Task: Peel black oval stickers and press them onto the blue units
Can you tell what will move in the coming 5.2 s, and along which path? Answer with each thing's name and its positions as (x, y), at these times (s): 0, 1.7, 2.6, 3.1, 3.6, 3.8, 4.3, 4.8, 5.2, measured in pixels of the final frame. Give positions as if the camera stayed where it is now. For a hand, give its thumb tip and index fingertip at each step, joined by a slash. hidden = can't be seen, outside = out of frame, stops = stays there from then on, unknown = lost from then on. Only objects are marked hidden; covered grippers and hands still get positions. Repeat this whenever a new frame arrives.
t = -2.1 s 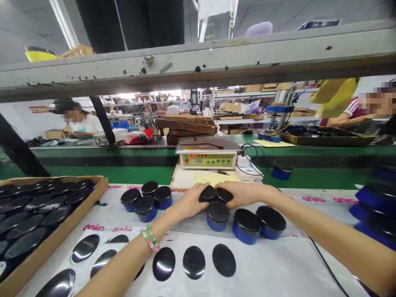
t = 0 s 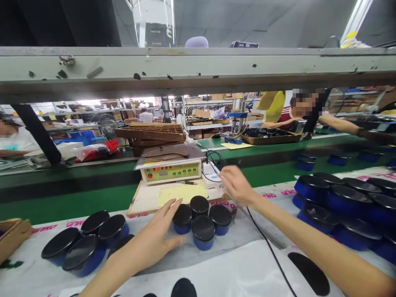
blue unit with black top: (122, 246) (122, 246) (120, 257) outside outside outside outside outside outside
black oval sticker: (184, 290) outside (184, 279) outside outside outside outside outside outside
left hand: (178, 234)/(181, 199) outside/(141, 296) (124, 274)/(120, 244) outside outside outside outside outside outside
right hand: (216, 187)/(212, 177) outside (224, 290)/outside outside outside outside outside outside outside

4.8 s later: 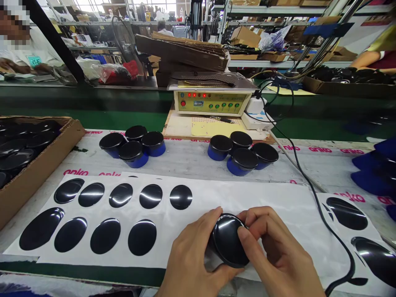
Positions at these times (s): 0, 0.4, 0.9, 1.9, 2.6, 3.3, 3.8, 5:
blue unit with black top: (230, 241) (234, 244) (178, 189) (93, 104) stops
blue unit with black top: (241, 141) (241, 141) (241, 141) (241, 141) (241, 141) (241, 141) (241, 141) (220, 162)
blue unit with black top: (220, 147) (220, 147) (220, 147) (219, 143) (236, 163) (168, 156) (158, 159) (158, 159)
blue unit with black top: (242, 162) (242, 162) (243, 160) (259, 161) (259, 161) (247, 163) (259, 164) hidden
black oval sticker: (231, 240) (236, 243) (177, 185) (90, 99) stops
right hand: (244, 225)/(251, 246) (241, 231)/(256, 249) (241, 167)/(248, 150) (268, 158)/(251, 139) (245, 159)/(230, 141) (242, 159)/(240, 148) (256, 163)/(249, 145) (217, 157)/(208, 150)

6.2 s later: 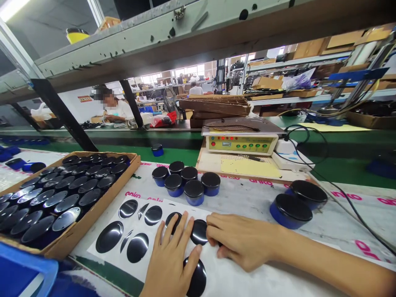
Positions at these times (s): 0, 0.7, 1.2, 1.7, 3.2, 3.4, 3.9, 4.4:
blue unit with black top: (210, 183) (210, 183) (213, 182) outside outside outside hidden hidden
black oval sticker: (220, 243) (224, 241) (261, 274) outside (261, 293) (262, 293) hidden hidden
left hand: (194, 245)/(195, 220) (189, 239)/(192, 216) (216, 189)/(212, 169) outside/(244, 247) outside/(242, 246) outside/(240, 246) unknown
right hand: (223, 255)/(215, 250) (230, 248)/(216, 240) unknown

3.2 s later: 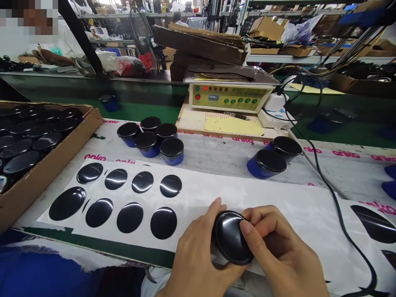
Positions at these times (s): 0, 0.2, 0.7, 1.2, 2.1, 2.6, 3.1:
blue unit with black top: (233, 238) (233, 237) hidden hidden (157, 89) stops
blue unit with black top: (267, 164) (267, 164) (267, 164) (263, 163) (234, 150) (230, 151) (222, 144)
blue unit with black top: (285, 149) (285, 149) (285, 149) (285, 149) (279, 150) (261, 153) (267, 151)
black oval sticker: (235, 237) (235, 236) hidden hidden (156, 85) stops

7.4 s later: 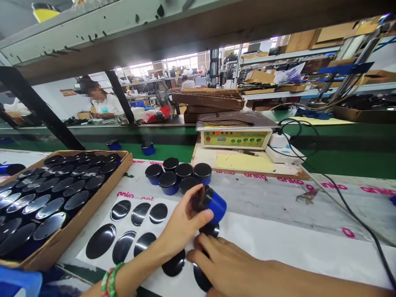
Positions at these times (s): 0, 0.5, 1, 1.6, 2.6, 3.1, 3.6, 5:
blue unit with black top: (202, 173) (202, 173) (202, 173) (202, 173) (202, 173) (202, 173) (206, 171) (241, 262)
blue unit with black top: (212, 204) (222, 208) (254, 252) (256, 256) (255, 251) (201, 150) (155, 147) (155, 147)
black oval sticker: (203, 276) hidden hidden (259, 250) (257, 249) (200, 148) (155, 144) (155, 144)
black oval sticker: (210, 229) (210, 229) (210, 229) (210, 229) (210, 229) (210, 229) (210, 229) (263, 250)
left hand: (213, 212)/(204, 187) (232, 225)/(223, 193) (264, 295)/(255, 219) outside/(259, 233) (263, 285)/(261, 227) (211, 165)/(212, 152) (212, 173)/(211, 157) outside/(228, 222)

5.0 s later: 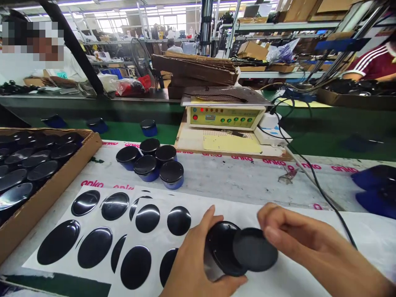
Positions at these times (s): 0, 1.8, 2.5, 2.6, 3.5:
blue unit with black top: (171, 175) (171, 175) (173, 177) (174, 173) (212, 255)
blue unit with black top: (224, 247) (192, 202) (148, 126) stops
black oval sticker: (254, 249) (192, 201) (148, 121) stops
black oval sticker: (169, 266) (169, 266) (161, 285) (162, 277) (213, 243)
left hand: (234, 281)/(212, 208) (200, 208)/(202, 177) (173, 192)/(182, 160) (175, 194)/(180, 165) (216, 283)/(198, 212)
right hand: (265, 227)/(275, 248) (242, 213)/(244, 211) (183, 269)/(174, 259) (172, 266)/(165, 252) (239, 240)/(254, 247)

